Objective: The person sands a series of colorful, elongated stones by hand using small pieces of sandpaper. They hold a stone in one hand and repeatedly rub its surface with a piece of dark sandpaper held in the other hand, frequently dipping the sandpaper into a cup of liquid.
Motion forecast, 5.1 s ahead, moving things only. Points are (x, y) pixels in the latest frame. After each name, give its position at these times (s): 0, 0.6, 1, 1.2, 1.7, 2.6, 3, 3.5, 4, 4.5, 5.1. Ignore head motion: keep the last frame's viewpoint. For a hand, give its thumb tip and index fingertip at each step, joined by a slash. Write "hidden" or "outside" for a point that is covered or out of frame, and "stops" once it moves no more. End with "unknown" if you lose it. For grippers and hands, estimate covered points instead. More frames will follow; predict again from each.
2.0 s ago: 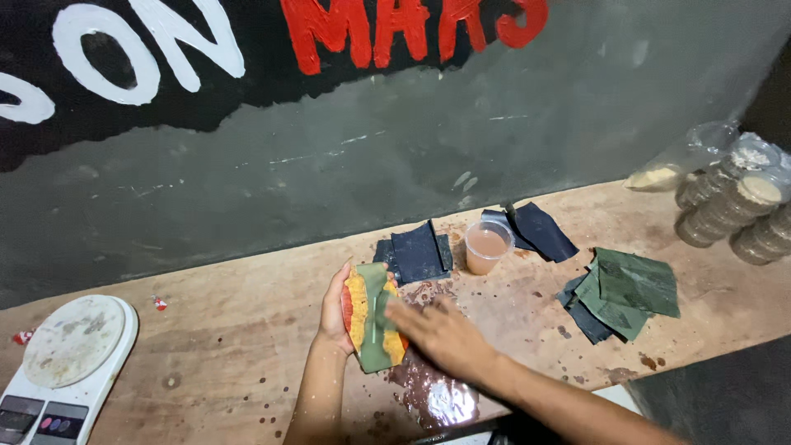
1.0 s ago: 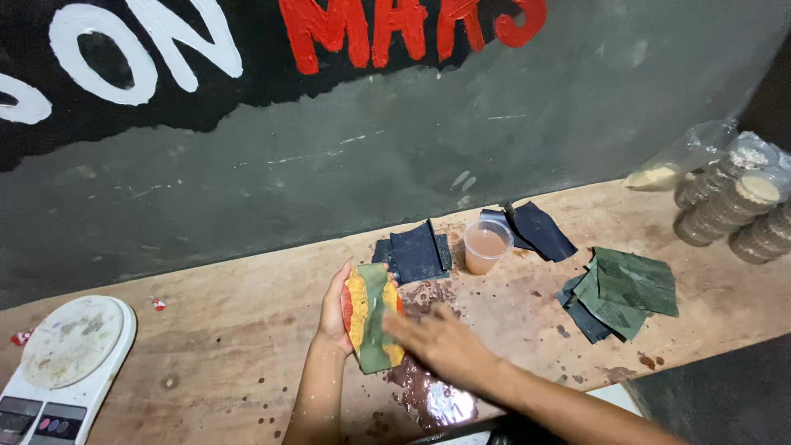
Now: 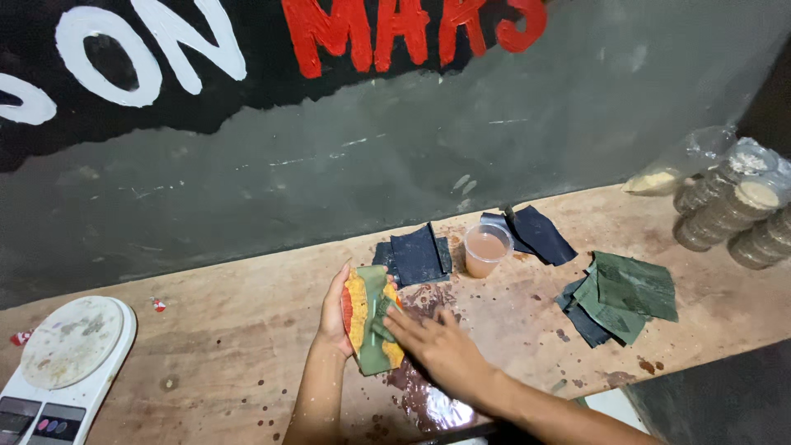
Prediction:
small folded green sandpaper piece: (387, 319) (362, 349) (357, 297) (352, 301) (369, 284) (358, 281) (357, 290) (368, 299) (356, 279) (352, 281) (359, 263)
left hand: (348, 265)/(387, 270) (318, 265)/(371, 268) (323, 266)/(333, 265) (325, 264)/(335, 265) (329, 261)/(334, 268) (317, 271)/(364, 277) (322, 268)/(382, 275) (330, 268)/(378, 273) (320, 261)/(393, 270) (323, 264)/(349, 267) (332, 258)/(388, 263)
right hand: (444, 351)/(384, 320) (399, 364)/(358, 351) (408, 329)/(349, 303) (403, 321)/(346, 302) (417, 314)/(359, 287) (388, 304)/(356, 282) (388, 315)/(356, 294) (398, 325)/(361, 300) (403, 311)/(353, 279) (404, 310)/(347, 282) (383, 289)/(358, 266)

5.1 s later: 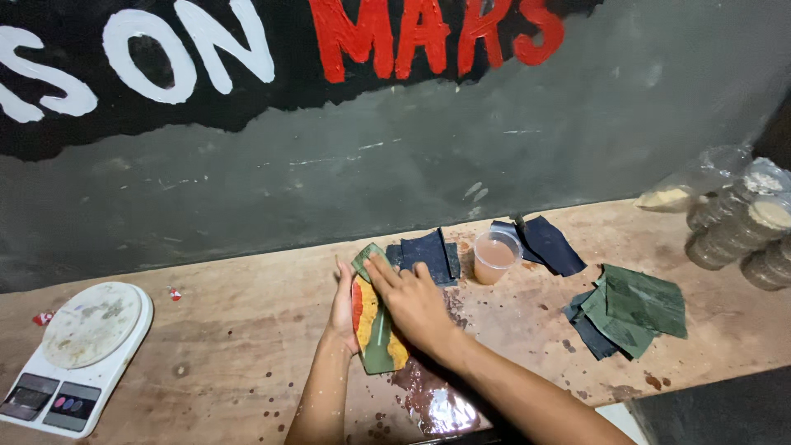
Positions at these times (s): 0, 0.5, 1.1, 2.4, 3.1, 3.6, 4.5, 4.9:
small folded green sandpaper piece: (370, 261) (371, 271) (386, 277) (390, 329) (388, 297) (384, 299) (400, 303) (400, 351)
left hand: (343, 255)/(398, 263) (341, 259)/(404, 271) (342, 261)/(399, 272) (360, 270)/(393, 272) stops
right hand: (392, 288)/(368, 264) (403, 292)/(371, 270) (433, 317)/(383, 274) (440, 357)/(384, 330) (429, 331)/(384, 299) (430, 332)/(382, 300) (451, 328)/(400, 303) (442, 351)/(391, 352)

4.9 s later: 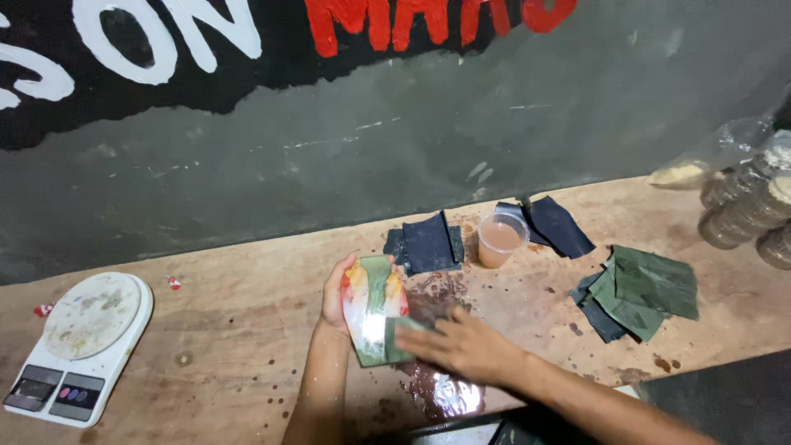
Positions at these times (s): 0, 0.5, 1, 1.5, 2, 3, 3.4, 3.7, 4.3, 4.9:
small folded green sandpaper piece: (403, 339) (401, 343) (394, 343) (396, 332) (395, 363) (420, 297) (402, 314) (401, 312) (402, 291) (409, 305)
right hand: (445, 338)/(394, 340) (438, 349)/(394, 350) (443, 340)/(385, 342) (447, 335)/(393, 332) (449, 379)/(394, 367) (438, 310)/(415, 283) (462, 339)/(395, 317) (452, 328)/(396, 310) (459, 324)/(395, 300) (443, 328)/(403, 308)

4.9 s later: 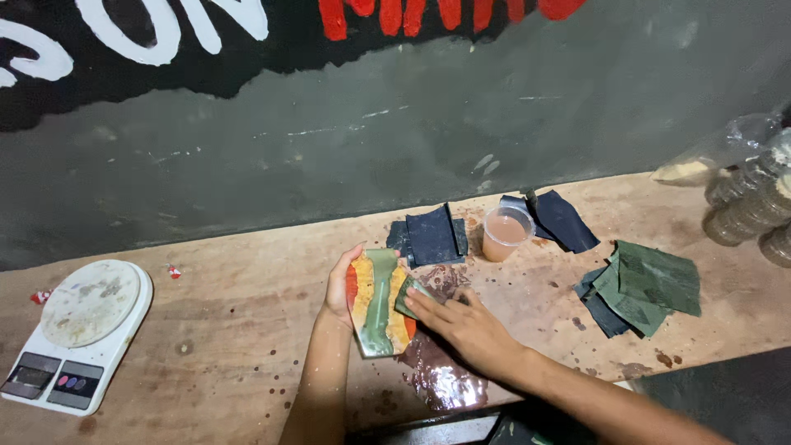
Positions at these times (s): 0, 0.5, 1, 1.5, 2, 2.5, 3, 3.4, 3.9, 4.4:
small folded green sandpaper piece: (413, 297) (410, 307) (400, 310) (390, 321) (391, 334) (405, 325) (396, 341) (398, 329) (392, 338) (417, 313)
left hand: (362, 246)/(401, 255) (359, 245)/(397, 252) (358, 244)/(396, 250) (359, 242)/(393, 251) (361, 245)/(397, 253) (358, 242)/(394, 251) (352, 244)/(387, 245) stops
right hand: (447, 320)/(407, 299) (441, 335)/(404, 309) (431, 335)/(393, 312) (428, 343)/(386, 318) (442, 353)/(384, 337) (450, 360)/(396, 326) (422, 373)/(391, 344) (426, 359)/(396, 331) (423, 372)/(387, 341) (443, 349)/(409, 312)

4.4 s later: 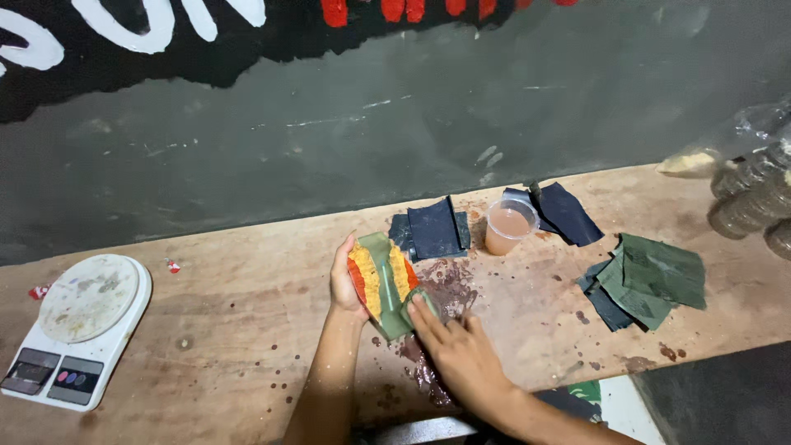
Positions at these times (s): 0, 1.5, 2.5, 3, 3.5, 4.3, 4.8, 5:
green, yellow and red striped stone: (383, 286) (382, 288) (390, 300) (390, 300) (394, 300) (393, 304) (395, 303) (394, 297)
small folded green sandpaper piece: (420, 307) (377, 318) (360, 301) (363, 293) (378, 308) (373, 282) (396, 259) (389, 336)
left hand: (352, 237)/(387, 238) (355, 236)/(389, 241) (363, 232)/(418, 248) (364, 231)/(417, 249) (348, 237)/(374, 240) (362, 232)/(409, 250) (360, 227)/(401, 245) (361, 234)/(414, 251)
right hand: (447, 343)/(412, 306) (420, 337)/(369, 319) (389, 298)/(350, 307) (396, 293)/(358, 294) (416, 311)/(371, 309) (407, 306)/(366, 289) (419, 291)/(386, 261) (418, 351)/(387, 344)

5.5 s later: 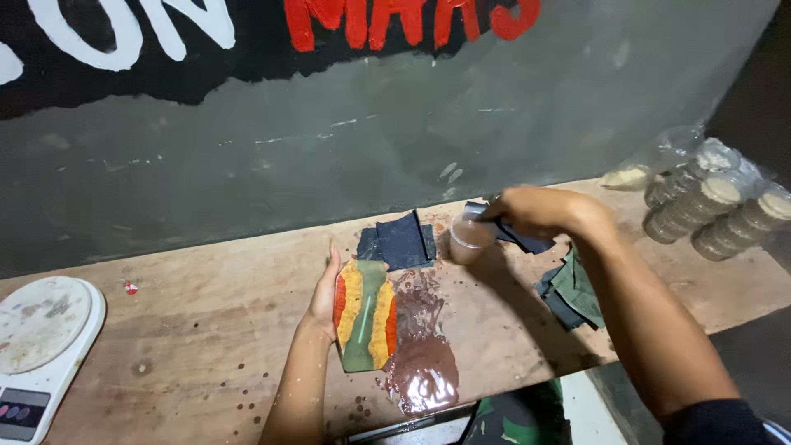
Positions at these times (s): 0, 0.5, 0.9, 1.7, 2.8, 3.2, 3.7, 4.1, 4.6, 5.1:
small folded green sandpaper piece: (486, 209) hidden hidden (429, 222) (340, 318) (351, 265) (359, 257) (357, 296) (376, 289) (377, 307)
left hand: (335, 252)/(381, 267) (332, 252)/(382, 269) (333, 251)/(384, 268) (332, 249)/(381, 259) (310, 246)/(344, 258) (325, 249)/(382, 264) (324, 250)/(377, 256) (324, 258)/(371, 271) (321, 238)/(367, 266) (322, 242)/(384, 262)
right hand: (514, 228)/(483, 233) (485, 226)/(471, 234) (471, 240)/(478, 239) (468, 247)/(465, 268) (378, 328)/(336, 322) (380, 298)/(350, 271) (396, 287)/(355, 260) (392, 305)/(355, 296) (401, 308)/(359, 288) (399, 331)/(367, 310)

